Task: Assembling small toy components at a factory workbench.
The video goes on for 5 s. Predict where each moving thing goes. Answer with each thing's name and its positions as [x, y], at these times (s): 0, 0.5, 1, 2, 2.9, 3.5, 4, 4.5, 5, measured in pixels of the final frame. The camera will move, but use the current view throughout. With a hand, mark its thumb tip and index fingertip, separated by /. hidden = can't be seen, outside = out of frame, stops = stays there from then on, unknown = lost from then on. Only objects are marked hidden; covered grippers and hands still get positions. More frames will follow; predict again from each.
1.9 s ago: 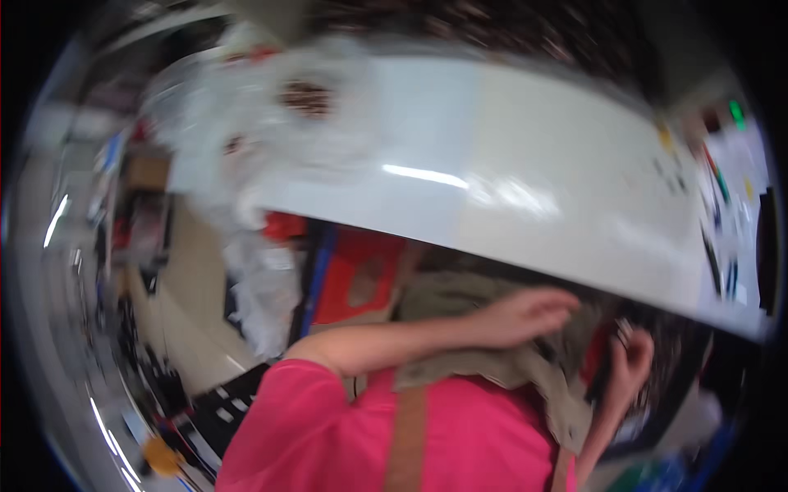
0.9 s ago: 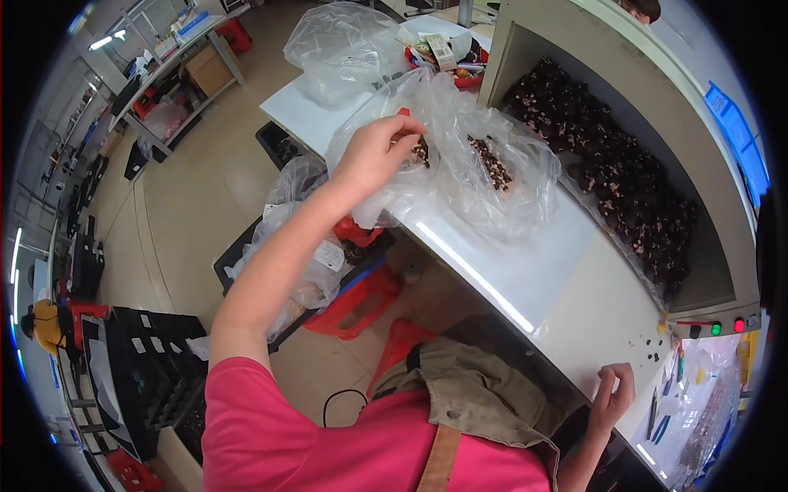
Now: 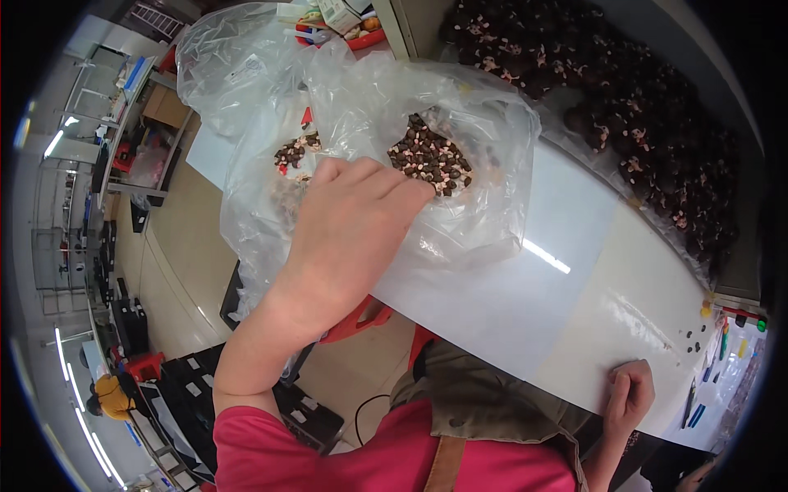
clear plastic bag of brown and pink toy parts: [437, 162] [454, 170] [449, 204] [438, 298] [484, 252] [501, 266] [455, 251] [454, 252] [453, 272]
left hand: [410, 204]/[421, 193] [471, 170]/[479, 148] [440, 299]/[447, 281] outside [612, 401]/[628, 380] [612, 343]/[627, 327] [502, 359]/[509, 347] [477, 361]/[490, 338] [457, 394]/[465, 382]

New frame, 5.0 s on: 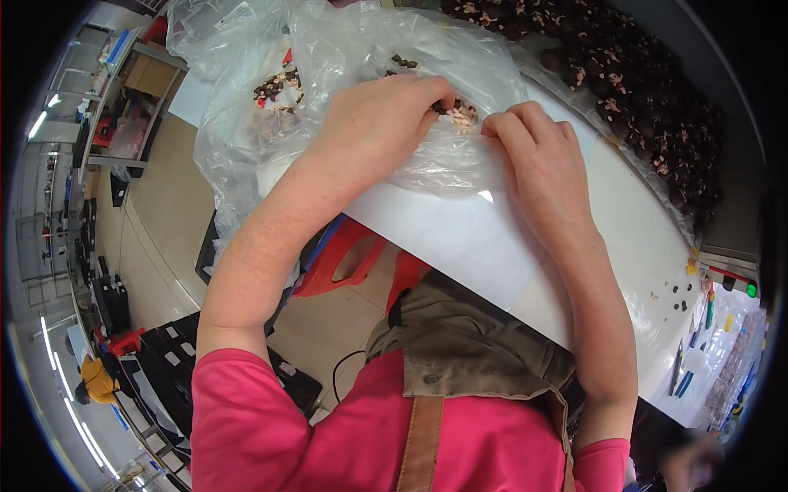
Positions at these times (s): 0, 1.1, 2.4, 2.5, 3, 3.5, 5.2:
clear plastic bag of brown and pink toy parts: [425, 101] [509, 90] [462, 79] [461, 79] [464, 88] [494, 95] [408, 88]
left hand: [432, 114]/[438, 99] [524, 109]/[528, 95] [478, 90]/[483, 80] [479, 92]/[483, 82] [486, 99]/[487, 91] [518, 107]/[517, 100] [733, 395]/[733, 391]
right hand: [498, 139]/[496, 128] [553, 132]/[559, 126] [504, 103]/[504, 97] [505, 103]/[505, 98] [510, 113]/[509, 109] [538, 124]/[538, 119] [719, 410]/[721, 407]

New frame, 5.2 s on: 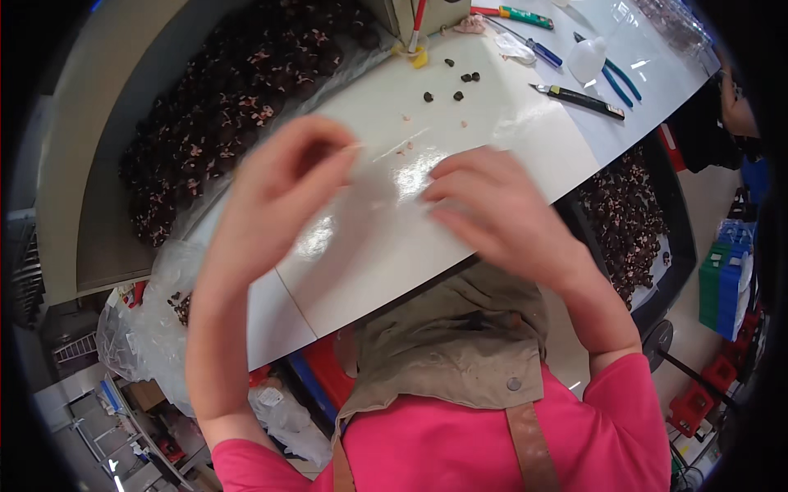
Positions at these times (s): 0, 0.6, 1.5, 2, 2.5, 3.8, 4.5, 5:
single tiny pink toy part: hidden hidden [492, 94] [492, 94] [438, 117] [472, 150] [450, 148] [450, 148]
left hand: [326, 162]/[328, 152] [516, 96]/[519, 86] [474, 89]/[484, 79] [470, 106]/[483, 94] [395, 140]/[404, 122] [411, 153]/[421, 137] [359, 144]/[364, 126] [226, 198]/[220, 174]
right hand: [431, 231]/[422, 212] [547, 96]/[545, 91] [507, 78]/[504, 74] [501, 86]/[498, 81] [422, 112]/[419, 108] [442, 131]/[441, 127] [385, 101]/[379, 94] [210, 162]/[201, 153]

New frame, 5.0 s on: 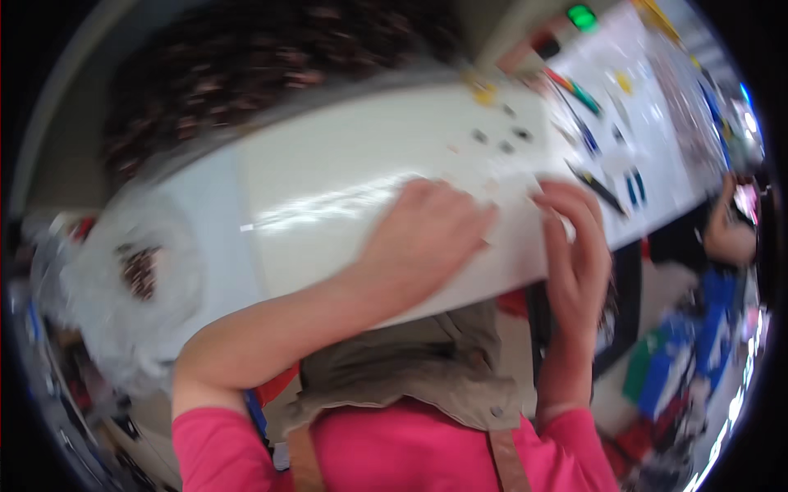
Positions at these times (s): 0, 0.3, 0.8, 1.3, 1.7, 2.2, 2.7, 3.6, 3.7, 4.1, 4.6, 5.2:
small brown-haired toy figurine: hidden hidden hidden outside [481, 399] [449, 372] [448, 370] [426, 369] [425, 369] [418, 370] [455, 363] [425, 422]
black craft knife: [598, 189] [598, 189] [598, 189] [598, 189] [598, 189] [598, 189] [598, 189] [598, 189] [598, 189] [598, 189] [598, 189] [552, 330]

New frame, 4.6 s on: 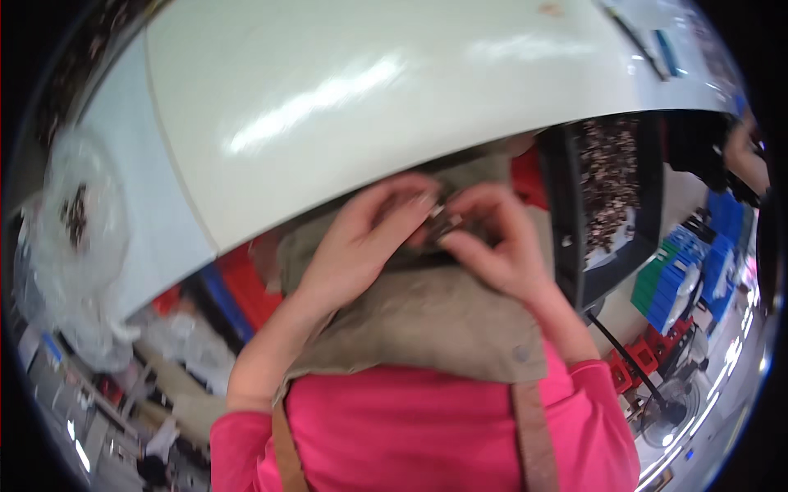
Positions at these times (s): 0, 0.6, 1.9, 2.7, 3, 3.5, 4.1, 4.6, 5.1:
small brown-haired toy figurine: [441, 216] outside [400, 266] [394, 267] [389, 272] [376, 266] [367, 258] stops
black craft knife: [635, 42] hidden [420, 261] [414, 261] [408, 267] [395, 265] [389, 255] stops
left hand: [422, 201]/[435, 191] outside/[283, 470] [401, 287]/[404, 247] [394, 286]/[397, 242] [387, 291]/[392, 248] [375, 285]/[381, 244] [367, 276]/[374, 237] [364, 273]/[370, 235] [361, 272]/[368, 238]

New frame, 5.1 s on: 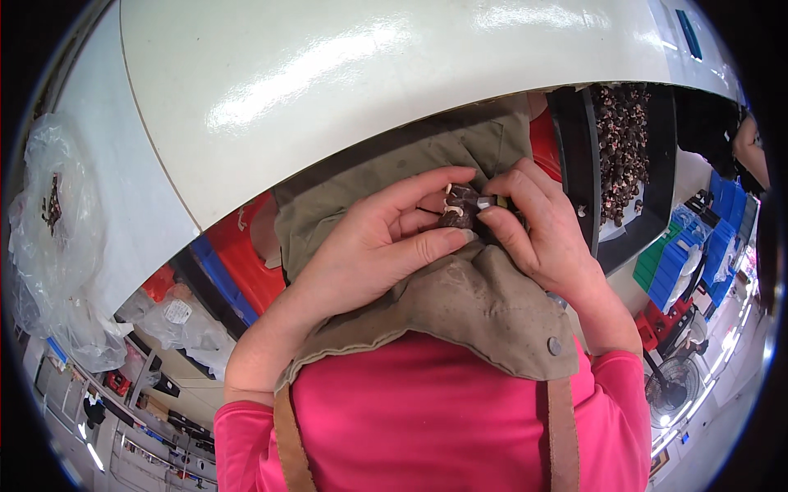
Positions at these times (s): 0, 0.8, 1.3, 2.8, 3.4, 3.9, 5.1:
small brown-haired toy figurine: [459, 208] [451, 201] [446, 197] [434, 203] [424, 206] [419, 210] [434, 207]
black craft knife: [495, 202] [473, 189] [473, 194] [462, 200] [450, 204] [451, 207] [474, 208]
right hand: [484, 212]/[491, 195] [460, 201]/[471, 192] [459, 206]/[472, 195] [454, 210]/[461, 203] [442, 213]/[453, 206] [441, 217]/[451, 205] [463, 216]/[471, 202]

